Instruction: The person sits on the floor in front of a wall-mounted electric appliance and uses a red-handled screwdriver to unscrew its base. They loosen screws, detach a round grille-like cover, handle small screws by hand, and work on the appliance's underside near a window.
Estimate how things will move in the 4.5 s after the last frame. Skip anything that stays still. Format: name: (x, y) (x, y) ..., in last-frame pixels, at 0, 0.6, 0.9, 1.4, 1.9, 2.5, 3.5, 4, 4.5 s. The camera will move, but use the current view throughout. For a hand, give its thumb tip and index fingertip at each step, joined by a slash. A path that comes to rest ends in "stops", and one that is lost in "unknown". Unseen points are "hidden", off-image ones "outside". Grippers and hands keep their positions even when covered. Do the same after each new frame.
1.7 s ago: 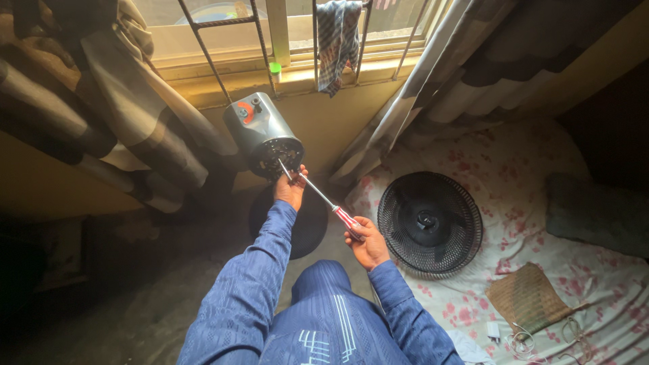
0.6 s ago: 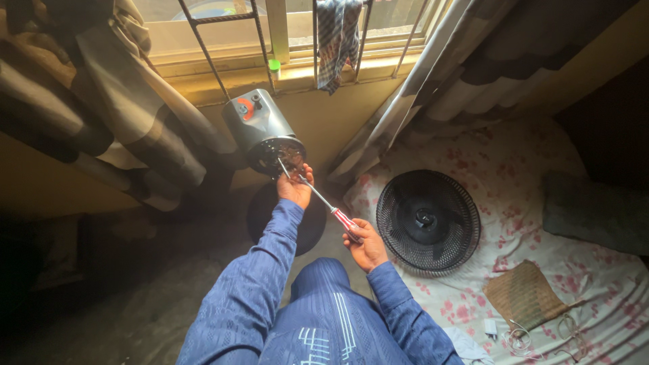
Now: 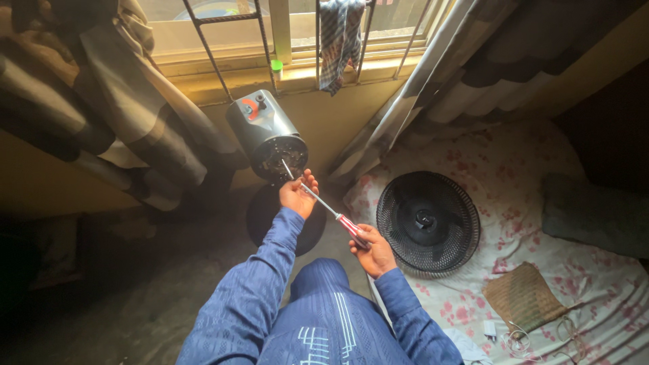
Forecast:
red-handled screwdriver: (337, 215) (324, 244) (337, 228) (326, 128) (325, 134) (327, 134) (348, 166) (393, 191) (413, 213)
round black motor cover plate: (280, 158) (280, 158) (280, 158) (280, 158) (281, 159) (283, 160) (303, 189) (344, 177) (364, 195)
left hand: (300, 176)/(310, 166) (283, 197)/(286, 192) (260, 205)/(264, 204) (258, 168)/(249, 163) (262, 169)/(258, 164) (260, 163)/(258, 161) (279, 191)/(278, 201) (302, 185)/(313, 185) (334, 208)/(338, 203)
right hand: (360, 229)/(357, 224) (339, 266)/(332, 254) (326, 244)/(333, 240) (304, 141)/(307, 120) (301, 143)/(305, 136) (304, 144)/(307, 140) (328, 177)/(330, 172) (370, 191)/(368, 185) (383, 216)/(388, 210)

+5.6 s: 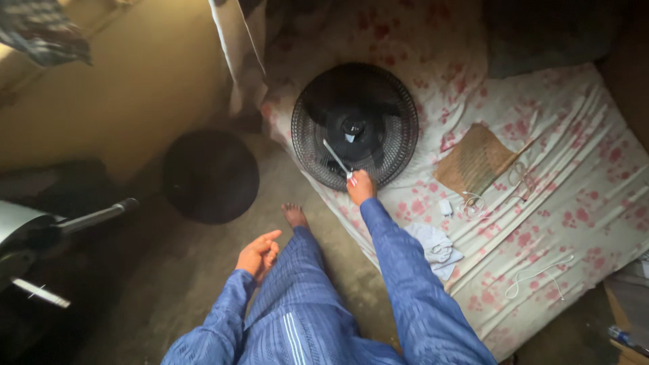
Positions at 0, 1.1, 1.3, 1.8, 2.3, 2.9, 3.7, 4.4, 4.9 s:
red-handled screwdriver: (346, 171) (325, 180) (306, 195) (279, 191) (210, 205) (120, 174) (128, 170) (131, 215) (107, 275)
round black motor cover plate: (361, 162) (346, 158) stops
silver fan motor head: (18, 238) (18, 238) (18, 238) (18, 238) (18, 238) outside outside outside outside
left hand: (271, 239)/(281, 230) (255, 245)/(266, 237) (265, 248)/(276, 236) (221, 254)/(233, 245) (135, 248)/(100, 241) (73, 194)/(58, 199) (62, 199)/(47, 200) (140, 218)/(145, 205) (113, 273)/(140, 250)
right hand: (344, 174)/(348, 172) (315, 176)/(320, 175) (294, 198)/(297, 195) (269, 212)/(270, 199) (207, 234)/(209, 218) (121, 202)/(130, 193) (109, 204)/(121, 187) (131, 237)/(136, 221) (145, 322)/(105, 298)

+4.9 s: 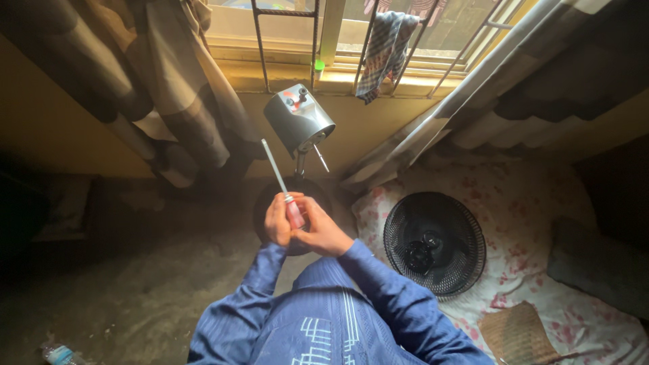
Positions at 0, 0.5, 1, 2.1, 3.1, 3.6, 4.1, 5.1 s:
red-handled screwdriver: (286, 195) (252, 220) (246, 229) (287, 164) (286, 165) (288, 171) (289, 175) (285, 165)
silver fan motor head: (299, 119) (296, 118) (292, 114) (284, 109) (283, 108) (290, 118) (297, 122) (300, 119)
left hand: (276, 200)/(296, 200) (240, 213)/(261, 226) (254, 224)/(258, 226) (303, 148)/(298, 150) (298, 149)/(301, 158) (305, 162)/(307, 171) (305, 165)/(307, 174) (297, 151)/(299, 169)
right hand: (292, 233)/(289, 201) (312, 134)/(323, 97) (309, 145)/(331, 109) (305, 131)/(305, 100) (308, 126)/(312, 90) (299, 94)/(291, 79) (299, 96)/(300, 98) (305, 91)/(304, 85)

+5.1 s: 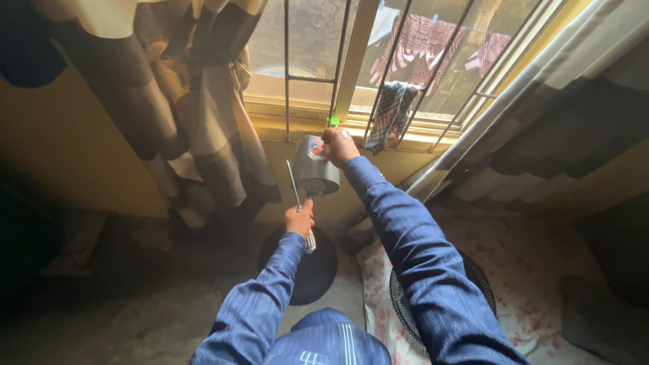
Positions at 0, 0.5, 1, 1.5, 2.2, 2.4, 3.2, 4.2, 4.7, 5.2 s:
right hand: (322, 142)/(321, 137) (320, 145)/(323, 139) (322, 142)/(324, 147) (325, 149)/(328, 151) (325, 149)/(316, 146) (316, 142)/(326, 136) (318, 148)/(325, 144) (319, 143)/(329, 143) (323, 149)/(322, 149) (323, 165)/(329, 144)

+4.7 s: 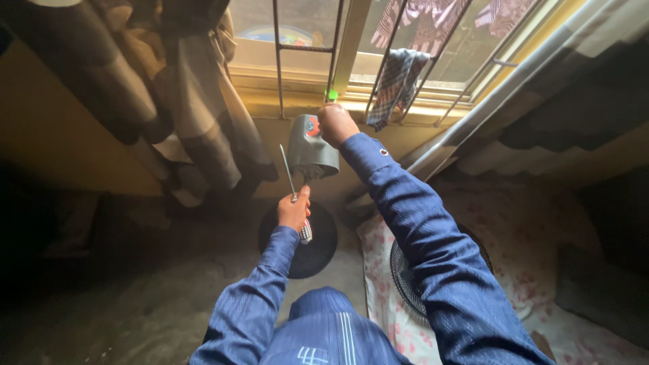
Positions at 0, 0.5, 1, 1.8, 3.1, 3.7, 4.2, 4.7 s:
red-handled screwdriver: (294, 196) (288, 184) (297, 181) (303, 190) (330, 250) (354, 257) (352, 253) (399, 277)
silver fan motor head: (312, 147) (306, 138) (315, 132) (320, 145) stops
left hand: (307, 187)/(307, 204) (301, 171)/(302, 188) (309, 169)/(311, 184) (314, 178)/(319, 191) (323, 243)/(334, 249) (321, 247)/(327, 239) (290, 201)/(289, 200) (307, 255)/(310, 258)
right hand: (320, 125)/(320, 125) (321, 144)/(327, 120) (327, 158)/(319, 137) (320, 216)/(322, 204) (327, 278)/(327, 258) (350, 284)/(353, 268) (348, 276)/(349, 263) (380, 283)/(384, 278)

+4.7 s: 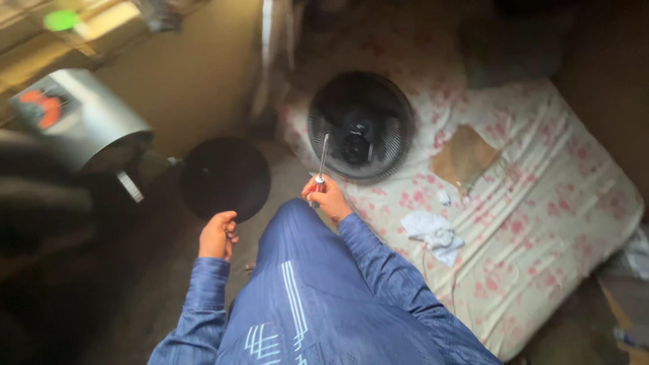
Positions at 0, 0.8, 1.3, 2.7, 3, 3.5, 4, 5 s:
red-handled screwdriver: (319, 177) (356, 176) (341, 169) (351, 146) (330, 128) (241, 149) (217, 143) (212, 139)
round black motor cover plate: (355, 149) (355, 149) (355, 160) (324, 152) (291, 160) (229, 200) (185, 191) (173, 175)
left hand: (227, 214)/(233, 214) (307, 226)/(311, 227) (297, 233)/(300, 233) (296, 222)/(299, 221) (267, 202)/(272, 201) (198, 218)/(207, 209) (158, 211)/(168, 206) (147, 197)/(135, 189)
right hand: (306, 194)/(308, 188) (351, 177)/(358, 170) (336, 178)/(346, 166) (342, 151)/(347, 148) (314, 147)/(320, 138) (239, 177)/(228, 168) (210, 170)/(201, 154) (200, 157)/(199, 150)

